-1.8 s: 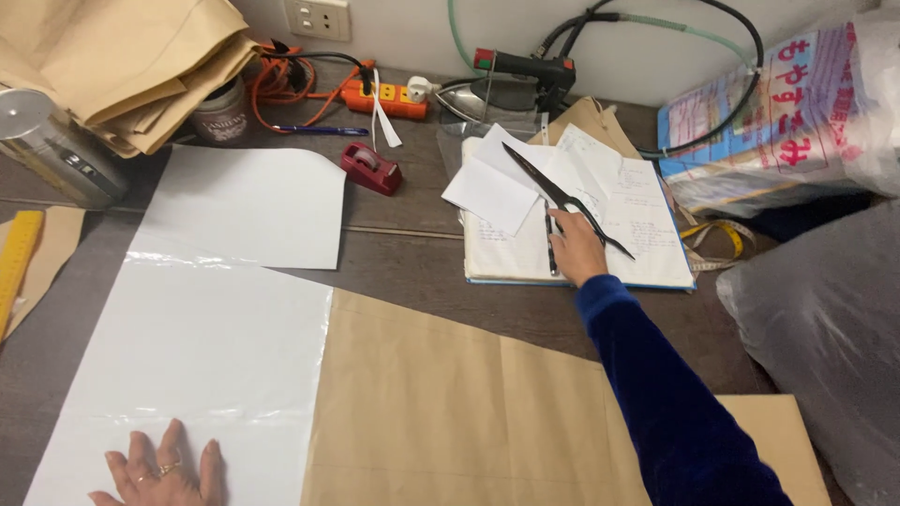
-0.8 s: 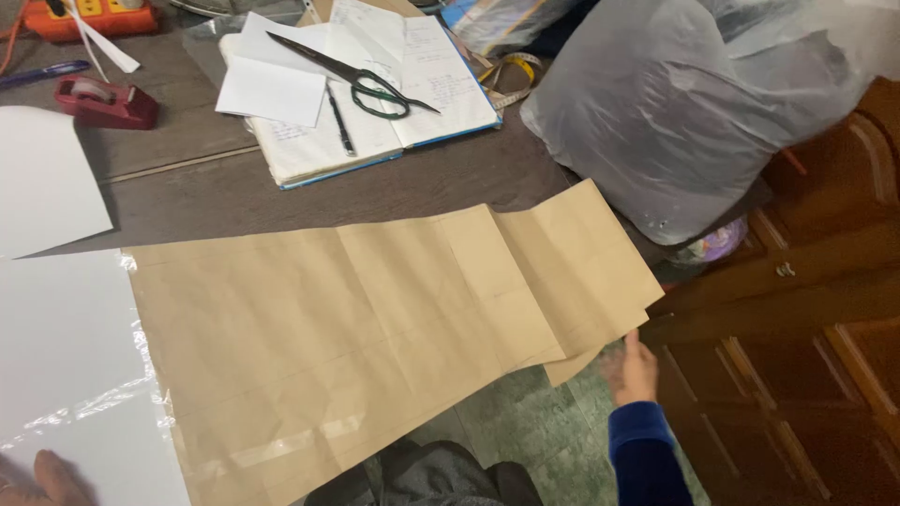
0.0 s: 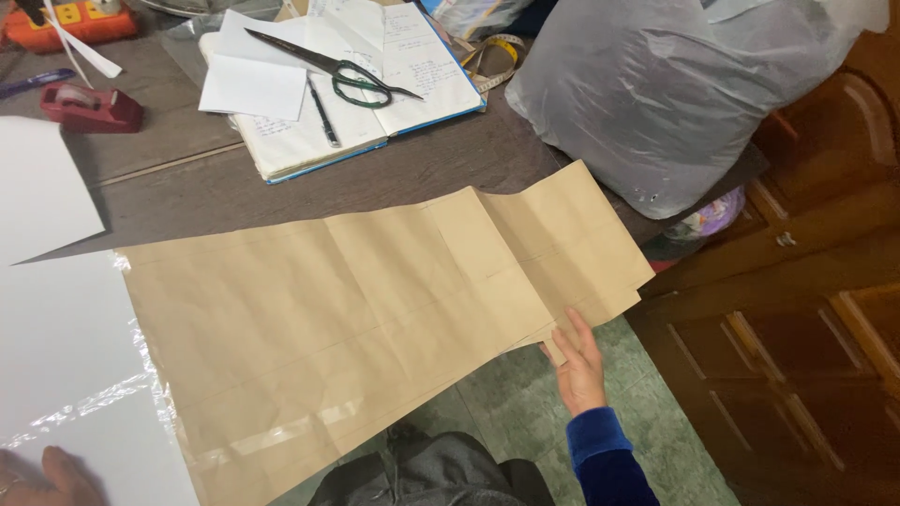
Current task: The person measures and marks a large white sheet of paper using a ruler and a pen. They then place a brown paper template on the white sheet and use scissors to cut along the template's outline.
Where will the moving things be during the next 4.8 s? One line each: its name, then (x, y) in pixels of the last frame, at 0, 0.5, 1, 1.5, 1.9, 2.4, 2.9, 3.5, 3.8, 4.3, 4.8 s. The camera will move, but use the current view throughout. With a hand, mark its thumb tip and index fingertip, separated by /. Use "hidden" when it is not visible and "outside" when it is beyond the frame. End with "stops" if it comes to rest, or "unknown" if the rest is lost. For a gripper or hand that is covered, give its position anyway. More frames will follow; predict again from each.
taped white and brown paper pattern: (190, 379) (188, 384) (178, 388) (151, 407) (143, 387) (75, 420) (125, 393) (166, 359) (156, 352) (131, 360) (112, 374)
right hand: (556, 332)/(568, 308) (535, 325)/(541, 307) (525, 334)/(533, 334) (486, 344)/(488, 318) outside/(217, 461) (306, 375)/(305, 339) (334, 325)/(328, 323) (381, 251)/(370, 235) (412, 171)/(402, 161) (284, 218)/(296, 194) (321, 242)/(318, 199)

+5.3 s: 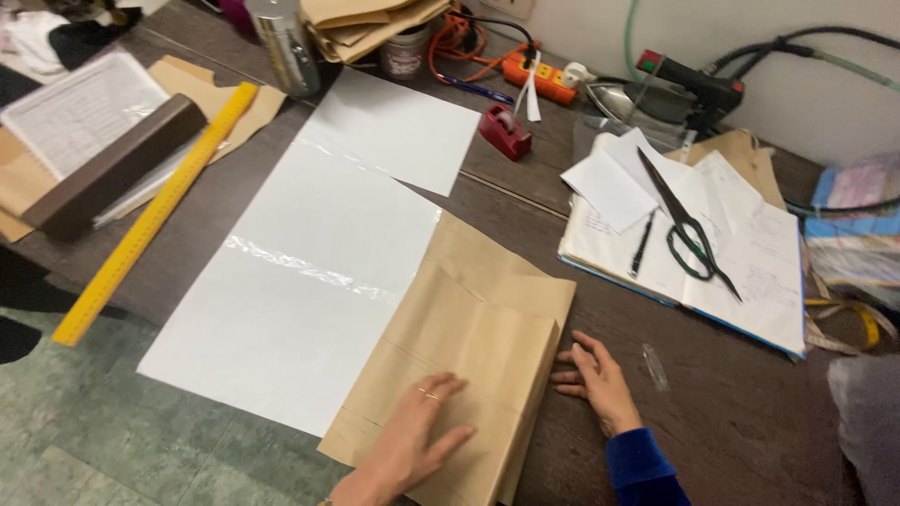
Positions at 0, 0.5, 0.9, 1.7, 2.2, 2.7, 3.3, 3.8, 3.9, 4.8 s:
taped white and brown paper pattern: (394, 302) (390, 280) stops
left hand: (471, 431)/(465, 385) (431, 437)/(403, 355) (420, 400)/(383, 327) stops
right hand: (575, 347)/(574, 332) (566, 309)/(555, 317) (565, 297)/(546, 309) stops

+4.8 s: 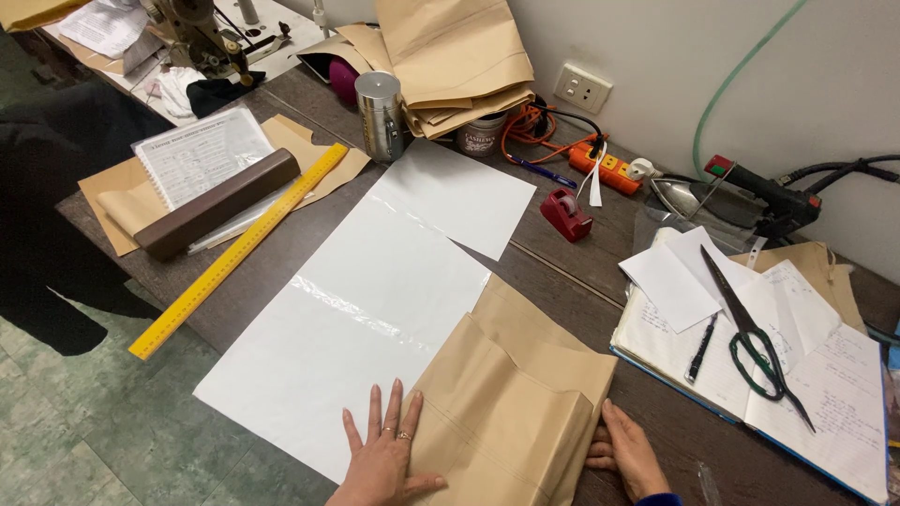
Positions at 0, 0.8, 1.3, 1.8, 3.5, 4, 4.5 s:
taped white and brown paper pattern: (430, 346) (430, 346) (430, 346) (430, 346) (430, 346) (407, 336) (365, 360)
right hand: (606, 404)/(586, 413) (604, 404)/(586, 410) (605, 404)/(587, 410) (606, 404)/(587, 411) (595, 245)/(621, 232) (601, 358)/(583, 358) (514, 414)/(510, 413)

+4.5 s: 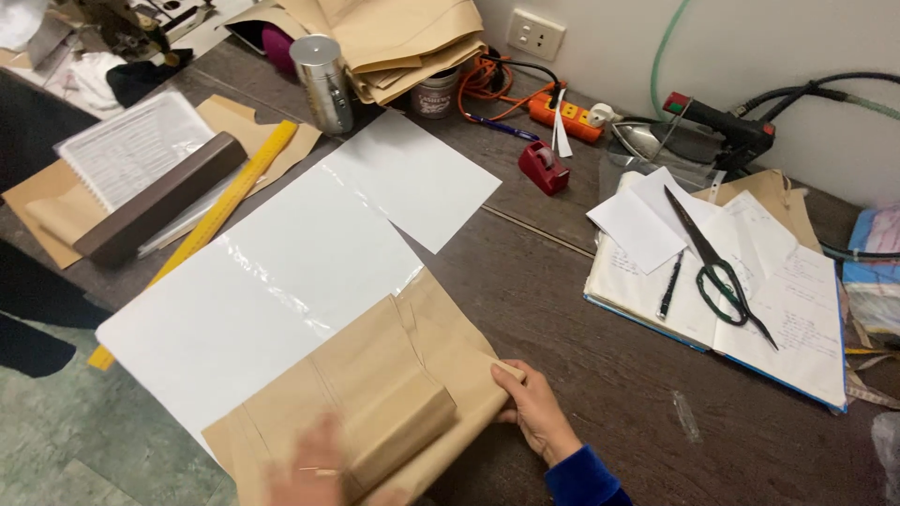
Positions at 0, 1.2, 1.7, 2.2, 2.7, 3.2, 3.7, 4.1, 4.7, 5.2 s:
taped white and brown paper pattern: (345, 337) (351, 330) (353, 333) (352, 328) (355, 330) (399, 337) (404, 326) (406, 316) stops
left hand: (401, 469)/(362, 422) (303, 377)/(301, 347) (307, 376)/(303, 352) (300, 360)/(302, 351) (302, 362)/(306, 357) (333, 352)/(330, 351) (386, 343)/(357, 299) (400, 338)/(358, 281) stops
right hand: (495, 369)/(491, 369) (517, 397)/(509, 400) (488, 372)/(485, 353) (453, 354)/(435, 338) (457, 338)/(453, 344) (495, 356)/(494, 364) (496, 350)/(509, 357) (496, 343)/(511, 352) stops

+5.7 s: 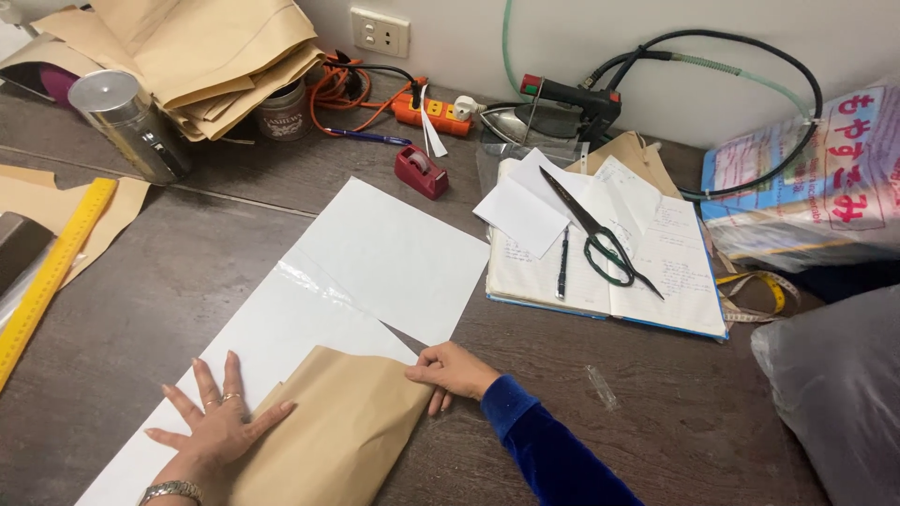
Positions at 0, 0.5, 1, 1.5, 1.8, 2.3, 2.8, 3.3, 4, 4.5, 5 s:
large green-handled scissors: (592, 228) (592, 228) (592, 228) (592, 228) (592, 228) (592, 228) (592, 227) (589, 226) (598, 245) (500, 333) (487, 381)
right hand: (404, 373)/(419, 383) (405, 370)/(420, 380) (406, 369)/(422, 380) (444, 346)/(450, 357) (571, 298)/(569, 309) (619, 327)/(619, 338) (631, 280)/(634, 284) (621, 272)/(623, 251) (590, 282)/(601, 265) (486, 365)/(490, 362) (477, 404)/(481, 411)

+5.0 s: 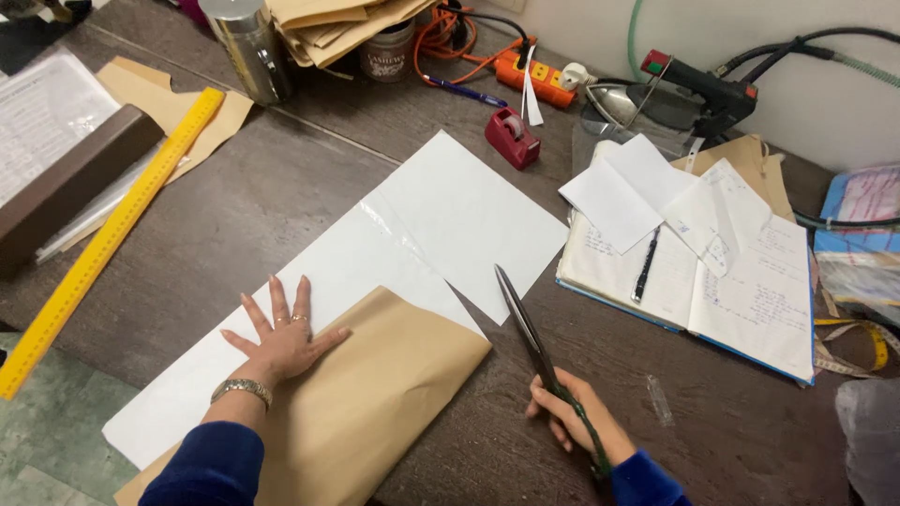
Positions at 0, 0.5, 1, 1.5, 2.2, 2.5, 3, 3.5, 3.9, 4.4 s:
taped white and brown paper pattern: (366, 316) (366, 316) (366, 316) (366, 316) (348, 319) (350, 319) (345, 325) (343, 319) (342, 307) (349, 301)
large green-handled scissors: (543, 365) (561, 402) (568, 423) (557, 419) (548, 416) (553, 401) (487, 349) (457, 305) (448, 289) (439, 257)
left hand: (351, 330)/(303, 280) (337, 322)/(304, 280) (310, 329)/(304, 289) (308, 330)/(300, 288) (429, 412)/(440, 364) (410, 407)/(408, 363) (407, 420)/(402, 369) (417, 396)/(402, 355) (364, 244)/(366, 213) (359, 236)/(359, 207)
right hand: (533, 386)/(535, 393) (578, 409)/(557, 439) (599, 422)/(562, 464) (592, 421)/(552, 464) (577, 416)/(537, 453) (575, 405)/(541, 436) (510, 364)/(489, 391) (476, 337)/(479, 368) (473, 328)/(459, 342) (472, 300)/(477, 330)

